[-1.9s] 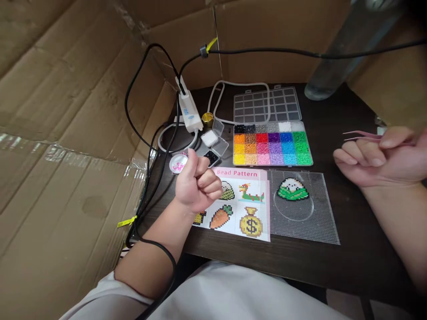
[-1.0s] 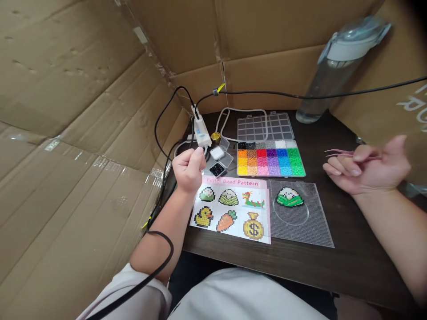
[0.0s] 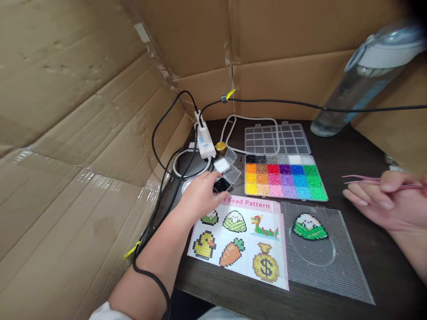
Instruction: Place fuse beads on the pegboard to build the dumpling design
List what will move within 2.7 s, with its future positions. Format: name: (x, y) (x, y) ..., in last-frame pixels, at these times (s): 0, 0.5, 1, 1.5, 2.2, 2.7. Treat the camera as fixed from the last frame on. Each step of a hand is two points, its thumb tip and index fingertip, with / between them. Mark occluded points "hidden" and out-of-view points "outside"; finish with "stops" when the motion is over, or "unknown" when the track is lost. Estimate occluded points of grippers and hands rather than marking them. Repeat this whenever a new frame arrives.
pink tweezers: (379, 182) (382, 185) (383, 182) (378, 179) (349, 172) (345, 172)
left hand: (227, 194)/(222, 177) (240, 188)/(231, 176) (271, 232)/(250, 240) (271, 223)/(261, 233) (265, 221)/(252, 229) (264, 222)/(253, 229)
right hand: outside/(393, 191) outside/(397, 191) outside/(400, 186) (424, 163)/(393, 179) (375, 162)/(346, 165) (352, 168)/(336, 167)

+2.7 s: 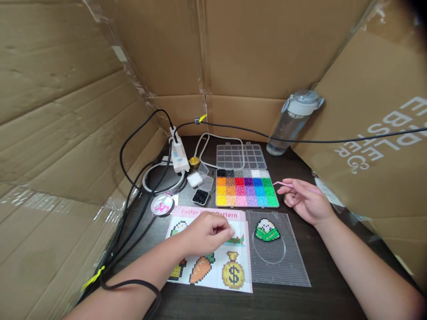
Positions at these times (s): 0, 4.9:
left hand: (232, 233)/(223, 242) (229, 213)/(225, 226)

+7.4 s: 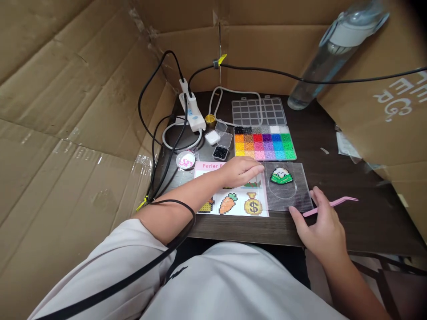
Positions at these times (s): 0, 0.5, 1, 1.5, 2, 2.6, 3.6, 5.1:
pink tweezers: (331, 204) (331, 204) (331, 204) (331, 204) (331, 204) (331, 204) (388, 210) (336, 126)
left hand: (264, 169)/(259, 178) (260, 170)/(259, 178) (248, 186)/(265, 181) (249, 189)/(266, 181) (252, 187)/(259, 184) (253, 185)/(255, 187) stops
right hand: (290, 208)/(314, 187) (286, 210)/(314, 184) (287, 209)/(316, 184) (289, 208)/(314, 185) (290, 207)/(313, 185) (289, 207)/(313, 185) (357, 199)/(371, 181) (351, 115)/(335, 124)

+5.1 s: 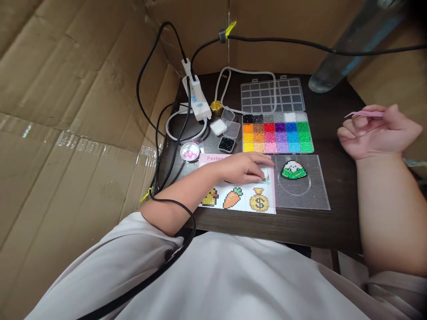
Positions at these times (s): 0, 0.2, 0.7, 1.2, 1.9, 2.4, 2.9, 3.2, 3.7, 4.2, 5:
pink tweezers: (370, 114) (368, 115) (383, 111) (386, 107) (381, 100) (376, 101) (369, 104) (366, 105) (367, 107) (370, 109) (330, 114)
right hand: (393, 98)/(368, 110) (395, 99)/(369, 115) (405, 98)/(387, 111) (405, 105)/(400, 108) (406, 96)/(394, 103) (382, 105)/(390, 104) (380, 104)/(384, 104) (374, 105)/(379, 102) (367, 104)/(380, 108) (374, 100)/(382, 112) (320, 113)/(321, 112)

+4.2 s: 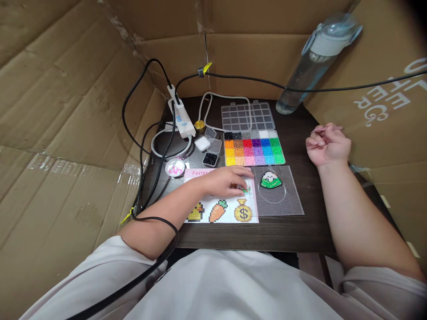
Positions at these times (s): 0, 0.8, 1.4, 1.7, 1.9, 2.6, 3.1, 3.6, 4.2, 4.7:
pink tweezers: (323, 129) (294, 132) (290, 133) (273, 129) (258, 136) stops
right hand: (324, 123)/(331, 132) (286, 132)/(287, 132) (282, 133)/(284, 132) (263, 132)/(263, 131) (249, 139)/(249, 138) stops

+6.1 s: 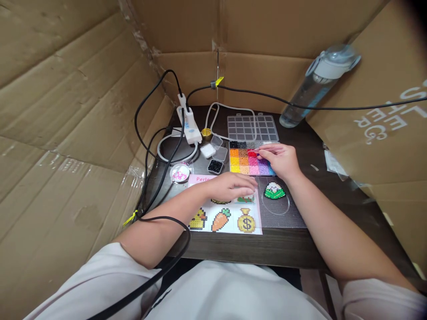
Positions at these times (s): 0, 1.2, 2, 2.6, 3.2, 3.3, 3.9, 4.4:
pink tweezers: (267, 148) (267, 150) (266, 148) (291, 149) (314, 212) (313, 213) (310, 214) (308, 216)
left hand: (252, 194)/(257, 197) (239, 169)/(254, 191) (241, 180)/(254, 195) (243, 181)/(254, 194) (244, 180)/(254, 193) stops
right hand: (257, 150)/(257, 149) (258, 150)/(258, 149) (256, 149)/(256, 149) (278, 150)/(279, 147) (307, 212)/(310, 208) (307, 214)/(309, 209) (304, 214)/(304, 211) (297, 214)/(296, 209)

